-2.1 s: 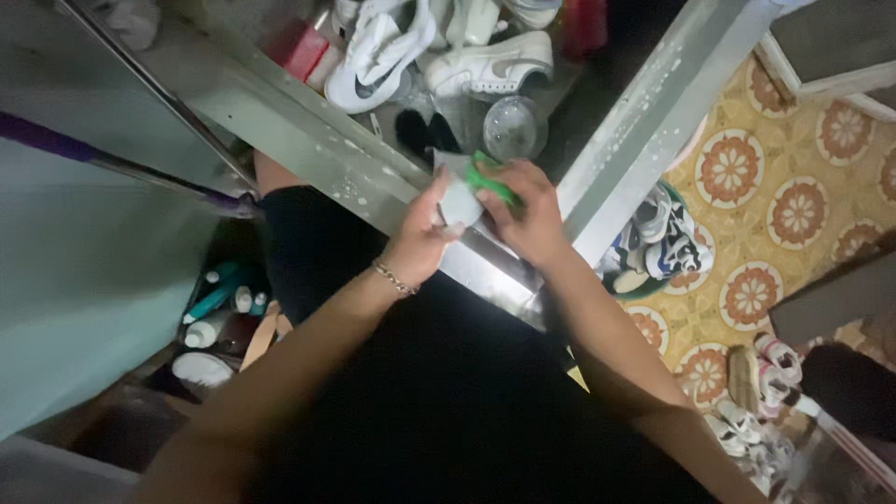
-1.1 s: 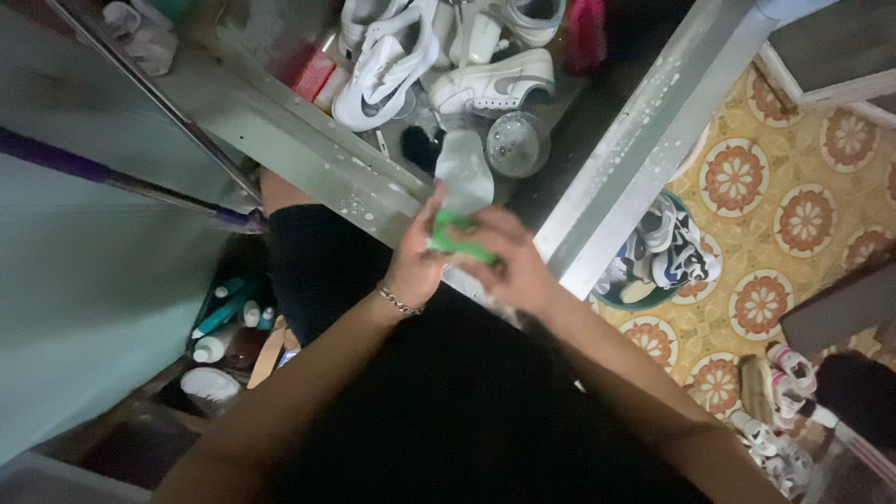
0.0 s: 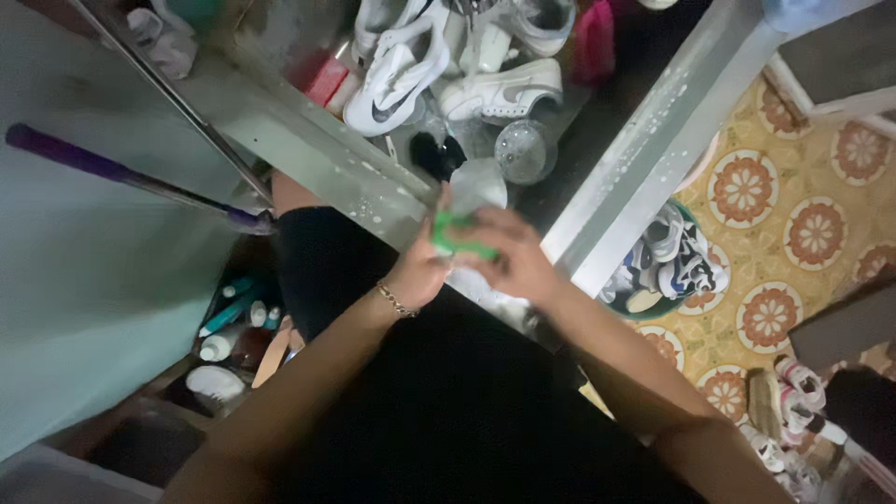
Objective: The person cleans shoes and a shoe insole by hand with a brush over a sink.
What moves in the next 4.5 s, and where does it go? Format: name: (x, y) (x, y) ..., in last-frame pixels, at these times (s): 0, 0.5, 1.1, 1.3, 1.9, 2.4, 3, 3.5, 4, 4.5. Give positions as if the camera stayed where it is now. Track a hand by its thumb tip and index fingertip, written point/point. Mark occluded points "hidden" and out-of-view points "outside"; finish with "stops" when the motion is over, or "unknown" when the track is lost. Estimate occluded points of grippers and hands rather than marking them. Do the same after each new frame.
green scrub brush: (461, 238) (460, 239) (490, 207) (454, 241) (457, 240) (525, 151) (573, 87) stops
white shoe insole: (472, 204) (472, 207) (451, 244) (467, 229) (475, 233) (455, 235) (507, 95) (537, 65) (585, 127) (485, 276)
white sneaker with black swoosh: (398, 77) (398, 77) (398, 77) (398, 77) (398, 77) (405, 62) (412, 51) (399, 77) (432, 159) (413, 229)
left hand: (452, 259)/(440, 191) (457, 265)/(465, 219) (435, 274)/(435, 255) (454, 267)/(432, 246) (451, 267)/(440, 260) (428, 251)/(420, 229) (434, 43)/(430, 38) (412, 88)/(410, 80) (420, 196)/(423, 201) (445, 268)/(481, 243)
right hand: (452, 255)/(450, 241) (457, 242)/(456, 223) (473, 218)/(476, 206) (444, 251)/(449, 237) (444, 251)/(446, 236) (524, 167)/(526, 146) (508, 148)/(535, 98) (517, 100)/(556, 72) (598, 185)/(596, 139) (520, 316)/(497, 297)

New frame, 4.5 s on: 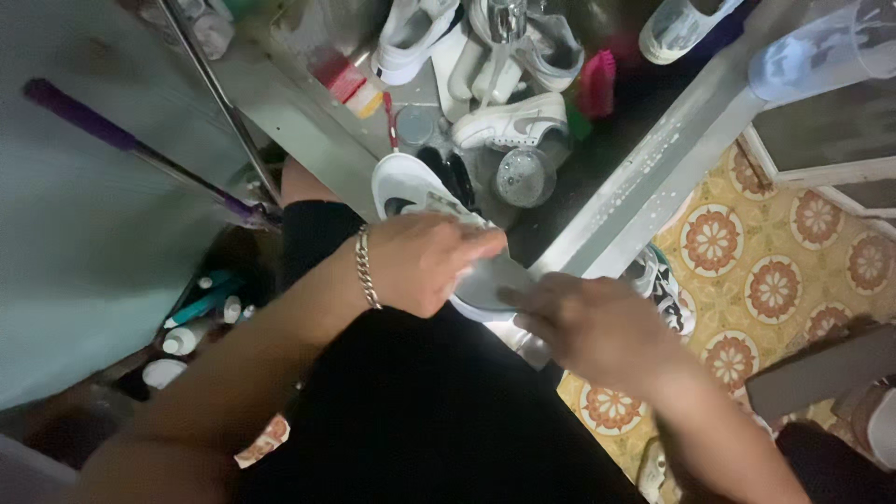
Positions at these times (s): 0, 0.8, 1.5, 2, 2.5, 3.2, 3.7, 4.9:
white sneaker with black swoosh: (434, 224) (417, 198) (423, 157) (473, 120) (502, 104) (481, 87) (490, 109) (518, 75)
left hand: (454, 268)/(492, 248) (390, 210)/(359, 196) (380, 172)/(421, 155) (475, 105)/(449, 119) (512, 82)/(502, 92) (454, 44)/(451, 53) (477, 37)/(483, 34) (495, 55)/(506, 62)
right hand: (522, 321)/(501, 301) (430, 216)/(418, 190) (448, 221)/(452, 205) (497, 156)/(489, 150) (524, 96)/(520, 113) (514, 69)/(496, 92) (514, 113)/(502, 118) (508, 73)/(525, 77)

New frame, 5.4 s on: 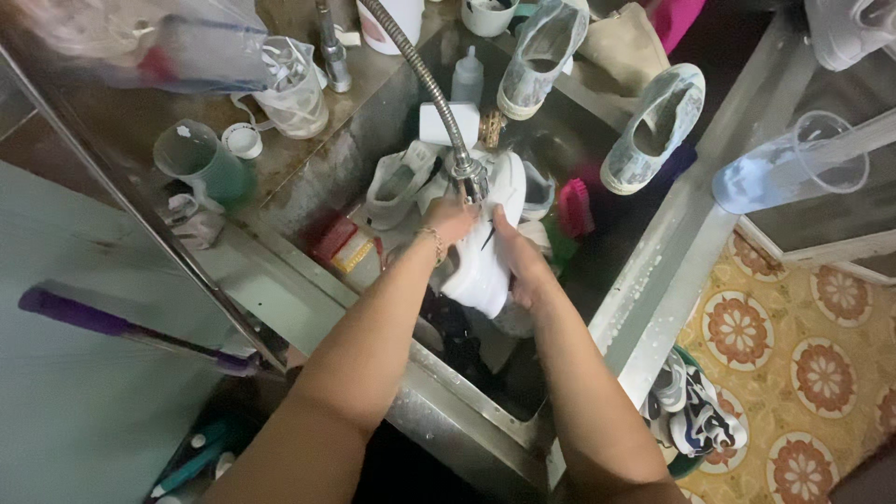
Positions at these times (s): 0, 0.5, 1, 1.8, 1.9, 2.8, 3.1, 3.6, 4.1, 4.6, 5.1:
white sneaker with black swoosh: (489, 234) (498, 224) (483, 229) (490, 217) (489, 218) (485, 210) (502, 199) (498, 195) (497, 192) (508, 193) (532, 199)
left hand: (478, 211)/(481, 216) (498, 216)/(497, 200) (477, 205)/(479, 209) (483, 219)/(477, 225) (476, 226)/(470, 221) (488, 224)/(473, 210) (486, 259)/(468, 206) (470, 246)/(465, 216) (453, 226)/(460, 209) (462, 233)/(461, 207) (473, 203)/(467, 209)
right hand: (490, 195)/(495, 229) (492, 191)/(509, 216) (489, 192)/(492, 222) (480, 196)/(488, 213) (481, 199)/(485, 216) (475, 203)/(474, 207) (484, 183)/(489, 196) (478, 167)/(488, 187) (486, 202)/(499, 200) (493, 200)/(511, 190) (528, 206)/(553, 202)

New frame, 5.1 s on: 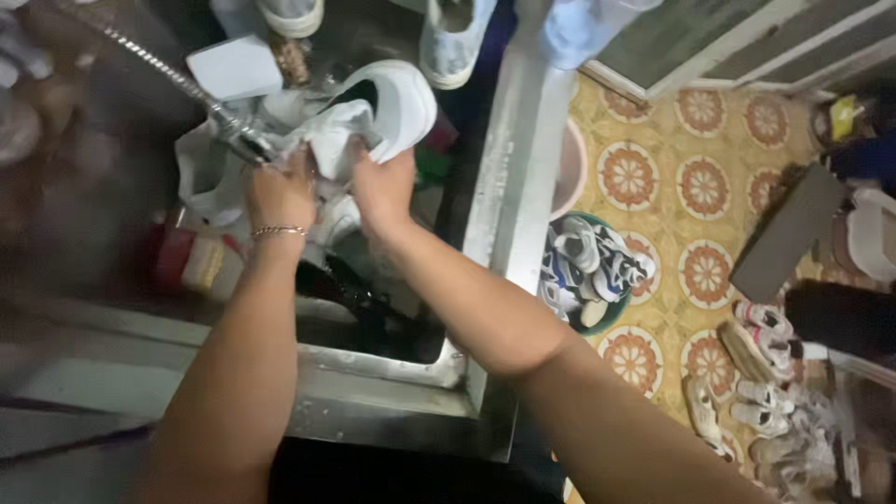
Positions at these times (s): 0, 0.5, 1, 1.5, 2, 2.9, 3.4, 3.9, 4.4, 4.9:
white sneaker with black swoosh: (361, 129) (341, 123) (304, 171) (330, 183) (342, 198) (397, 174) (642, 218) (569, 167) hidden hidden
white sneaker with beige sole: (354, 114) (354, 114) (354, 114) (354, 114) (354, 114) (354, 114) (354, 114) (354, 114) (354, 114) (327, 110)
left hand: (301, 158)/(301, 166) (299, 167)/(284, 151) (293, 164)/(288, 142) (270, 161)/(266, 133) (281, 157)/(275, 135) (306, 145)/(308, 168) (304, 181)/(294, 181) (315, 186)/(310, 185) (325, 182)/(321, 167) (297, 185)/(284, 178)
right hand: (353, 140)/(384, 125) (343, 134)/(380, 108) (357, 193)/(353, 180) (375, 176)/(352, 206) (386, 188)/(354, 224) (416, 270)/(446, 195) (641, 227)/(640, 237) (584, 192)/(577, 175) (594, 193)/(599, 187) (359, 154)/(361, 146)

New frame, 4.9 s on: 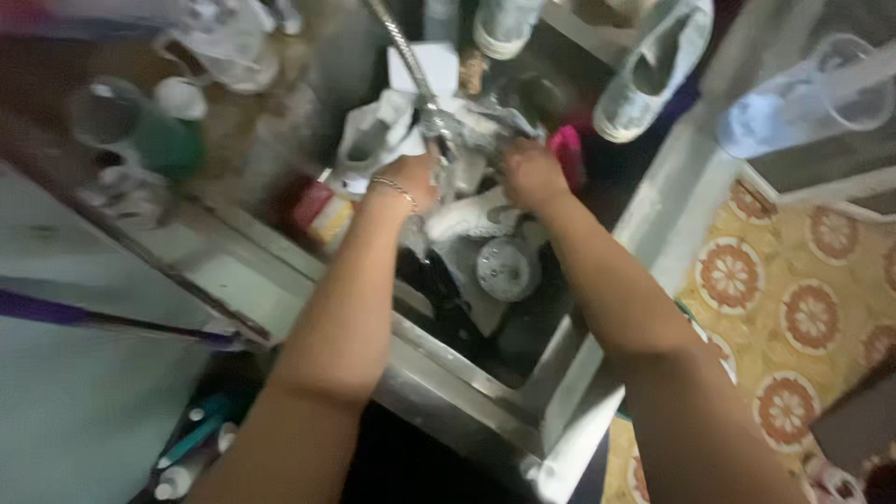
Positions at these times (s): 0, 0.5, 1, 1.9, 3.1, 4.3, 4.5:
white sneaker with beige sole: (490, 129) (437, 154) (458, 191) (397, 235) (380, 217) (458, 321) (457, 329)
pink scrub brush: (566, 151) (566, 151) (566, 151) (566, 151) (544, 160) (552, 273) (525, 295)
left hand: (438, 184)/(427, 174) (356, 95)/(361, 86) (359, 76)/(354, 60) (360, 171)/(375, 170) (346, 191)/(367, 155) (490, 242)/(510, 234) (488, 217)/(512, 229)
right hand: (501, 176)/(504, 168) (450, 172)/(458, 184) (493, 188)/(495, 201) (436, 239)/(415, 253) (533, 167)/(546, 165) (535, 285)/(566, 247) (507, 299)/(527, 287)

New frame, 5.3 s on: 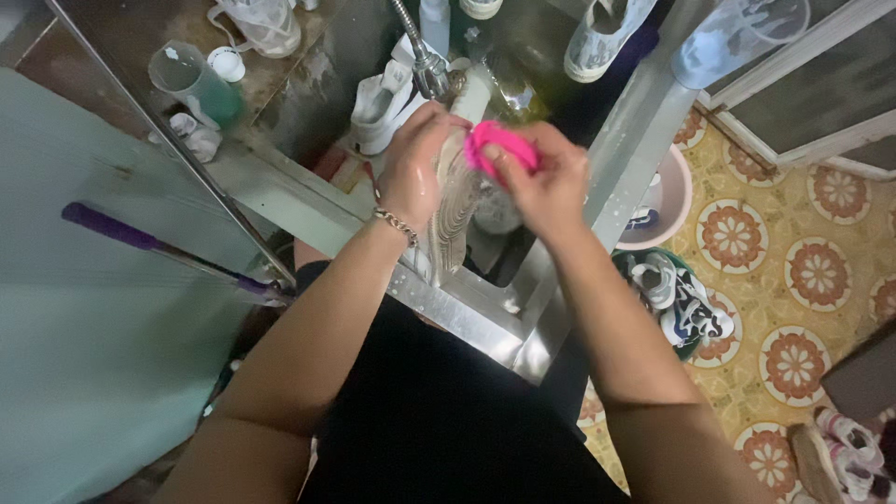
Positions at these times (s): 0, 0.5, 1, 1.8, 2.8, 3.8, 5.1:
pink scrub brush: (501, 148) (500, 146) (462, 189) (469, 178) (494, 151) (487, 183) (472, 213)
left hand: (450, 121)/(470, 132) (447, 121)/(462, 135) (439, 123)/(467, 133) (444, 118)/(477, 146) (449, 122)/(472, 135) (443, 126)/(456, 141) (435, 129)/(436, 139)
right hand: (478, 152)/(489, 148) (471, 160)/(484, 150) (436, 198)/(444, 183) (445, 186)/(456, 173) (462, 170)/(468, 155) (477, 188)/(479, 182) (445, 213)/(459, 206)

